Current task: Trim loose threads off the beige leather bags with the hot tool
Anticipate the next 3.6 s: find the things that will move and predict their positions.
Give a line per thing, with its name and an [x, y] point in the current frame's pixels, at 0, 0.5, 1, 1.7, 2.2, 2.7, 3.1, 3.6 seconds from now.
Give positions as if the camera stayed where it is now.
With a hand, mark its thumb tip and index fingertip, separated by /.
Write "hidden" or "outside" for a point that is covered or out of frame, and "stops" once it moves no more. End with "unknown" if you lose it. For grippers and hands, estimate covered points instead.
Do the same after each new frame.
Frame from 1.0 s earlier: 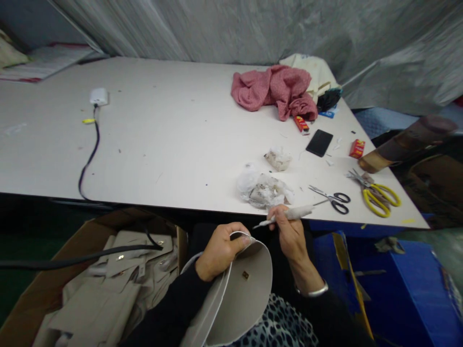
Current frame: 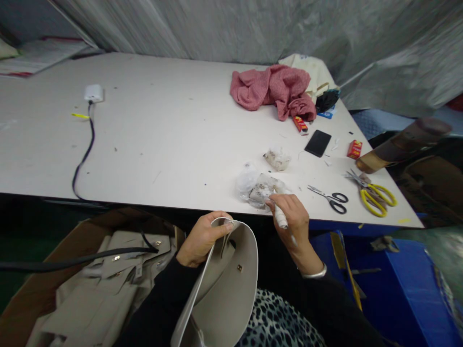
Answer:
beige leather bag: [223, 282] [222, 286] [222, 291] [223, 289] [225, 291] [223, 301] [222, 324] [216, 338]
white wrapped pen-shaped tool: [280, 216] [294, 215] [281, 217] [270, 206] [274, 214] [301, 268] [259, 264] [254, 267]
left hand: [239, 225]/[231, 225] [238, 226]/[232, 226] [240, 231]/[235, 229] [243, 233]/[239, 230] [244, 235]/[240, 232] [240, 236]/[236, 234] [240, 254]/[238, 252] [236, 262]/[234, 259]
right hand: [270, 202]/[268, 200] [274, 202]/[272, 200] [259, 215]/[254, 222] [252, 208]/[248, 216] [255, 215]/[250, 222] [275, 243]/[267, 233] [238, 259]/[244, 254] [229, 267]/[238, 263]

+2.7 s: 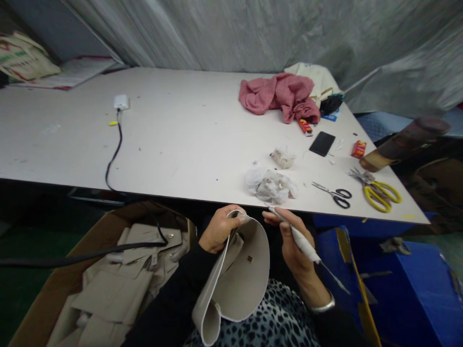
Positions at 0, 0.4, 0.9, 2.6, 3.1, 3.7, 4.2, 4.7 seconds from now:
beige leather bag: [234, 272] [235, 288] [229, 298] hidden outside [195, 344] [212, 310] [233, 282]
white wrapped pen-shaped tool: [302, 243] [266, 243] [262, 244] [325, 251] [267, 272] [267, 261] [259, 254] [305, 225]
left hand: [249, 219]/[245, 219] [249, 233]/[248, 232] [246, 238]/[244, 237] unknown
right hand: [280, 224]/[273, 214] [248, 237]/[252, 234] [240, 242]/[248, 242] [296, 231]/[296, 245] [234, 281]/[239, 242] [241, 255]/[242, 251] [245, 243]/[244, 242] [288, 211]/[279, 203]

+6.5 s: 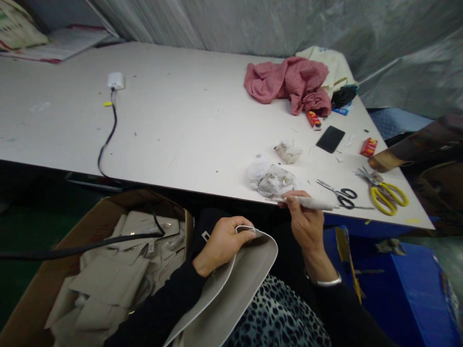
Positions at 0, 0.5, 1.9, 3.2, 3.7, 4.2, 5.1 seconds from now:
beige leather bag: [230, 284] [233, 288] [226, 284] [227, 287] [229, 289] [232, 292] [228, 300]
white wrapped pen-shaped tool: [313, 202] [299, 220] [307, 202] [295, 227] [288, 227] [305, 235] [257, 251]
left hand: [256, 234]/[256, 234] [258, 236]/[259, 236] [245, 227]/[240, 228] [253, 238]/[252, 236] [250, 236]/[250, 237] [255, 246]/[256, 247] [247, 243]/[248, 240]
right hand: [287, 197]/[283, 200] [275, 218]/[271, 225] [293, 191]/[289, 189] [271, 224]/[267, 230] [265, 226]/[261, 231] [280, 231]/[273, 235] [245, 251]/[246, 243]

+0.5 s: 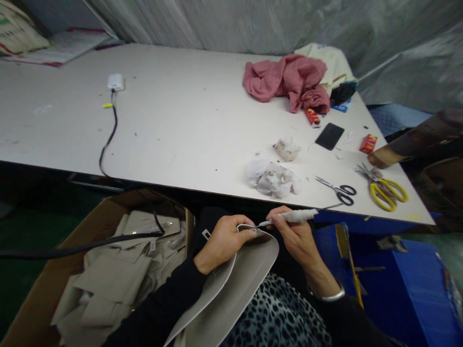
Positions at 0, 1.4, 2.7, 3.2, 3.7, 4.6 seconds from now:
beige leather bag: [231, 283] [225, 279] [226, 282] [228, 284] [231, 287] [227, 295]
white wrapped pen-shaped tool: [297, 216] [304, 198] [293, 222] [285, 223] [302, 230] [256, 247]
left hand: [257, 232]/[258, 232] [243, 224]/[239, 225] [251, 234]/[251, 232] [249, 233]/[249, 234] [253, 242]/[254, 243] [246, 239]/[247, 236]
right hand: [273, 215]/[269, 221] [290, 188]/[287, 186] [269, 220]/[265, 226] [263, 222]/[259, 227] [278, 227]/[271, 231] [243, 247]/[245, 239]

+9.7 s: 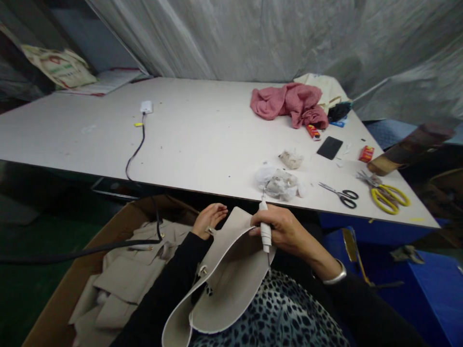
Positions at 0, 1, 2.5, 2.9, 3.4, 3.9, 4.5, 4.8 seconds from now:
beige leather bag: [226, 275] [232, 265] [250, 237] [252, 224] [251, 215] stops
white wrapped pen-shaped tool: [265, 230] [269, 224] [323, 201] [308, 193] [310, 196] [301, 198] [298, 198] [297, 198]
small white glue bottle: hidden hidden hidden [300, 188] [302, 187] [293, 188] [289, 187] [288, 187]
left hand: [220, 201]/[223, 202] [243, 218]/[245, 221] [260, 205]/[259, 213] [260, 201]/[258, 210] [255, 196]/[252, 205] stops
right hand: [250, 233]/[252, 229] [258, 227]/[258, 225] [312, 189]/[308, 184] [302, 187]/[304, 181] [301, 189]/[303, 185] [293, 192]/[294, 188] [292, 191]/[291, 188] [293, 192]/[290, 188]

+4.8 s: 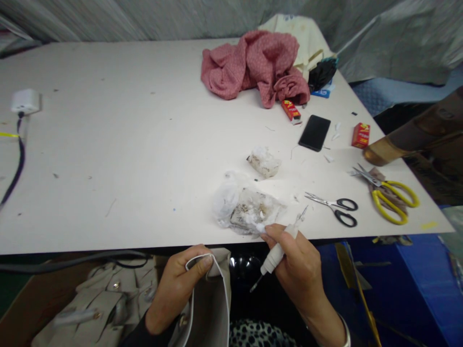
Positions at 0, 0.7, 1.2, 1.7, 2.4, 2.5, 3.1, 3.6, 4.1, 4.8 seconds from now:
beige leather bag: [207, 301] [206, 302] [206, 302] [209, 309] [221, 329] [222, 333] outside outside outside outside
white wrapped pen-shaped tool: [276, 254] [274, 252] [276, 252] [295, 224] [306, 269] [304, 270] [287, 256] [305, 313] [305, 317] [313, 280]
small white glue bottle: [263, 229] [260, 227] [261, 229] [279, 214] hidden hidden hidden hidden hidden hidden
left hand: [215, 255]/[212, 267] [213, 257]/[210, 270] [212, 256]/[209, 271] [217, 261]/[214, 273] [229, 275]/[232, 279] [230, 277]/[232, 282] [230, 298]/[233, 296] [243, 319]/[245, 314] [247, 330]/[251, 328] [245, 327]/[243, 330]
right hand: [271, 238]/[265, 234] [280, 239]/[263, 234] [278, 238]/[264, 233] [285, 212]/[281, 212] [276, 244]/[272, 237] [273, 244]/[269, 238] [264, 241]/[264, 233] [269, 305]/[263, 302] [269, 315]/[264, 311] [286, 272]/[274, 273]

